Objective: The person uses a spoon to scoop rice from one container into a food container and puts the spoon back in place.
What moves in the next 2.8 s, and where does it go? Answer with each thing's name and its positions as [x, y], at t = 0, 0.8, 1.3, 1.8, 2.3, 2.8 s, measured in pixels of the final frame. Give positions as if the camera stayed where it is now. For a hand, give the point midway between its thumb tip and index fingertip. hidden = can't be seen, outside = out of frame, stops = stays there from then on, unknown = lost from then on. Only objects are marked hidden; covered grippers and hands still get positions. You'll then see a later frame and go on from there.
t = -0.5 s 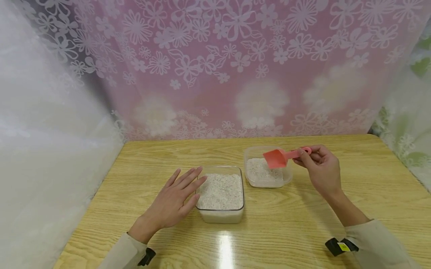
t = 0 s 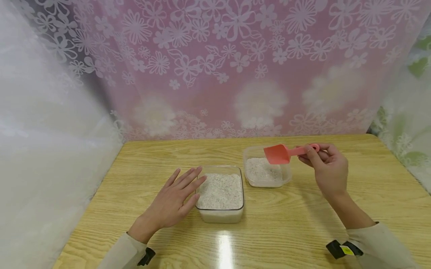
pink plastic scoop: [285, 154] [243, 175] [228, 189] [220, 197] stops
right hand: [310, 149] [277, 169] [258, 180] [248, 186] [248, 187] [249, 190]

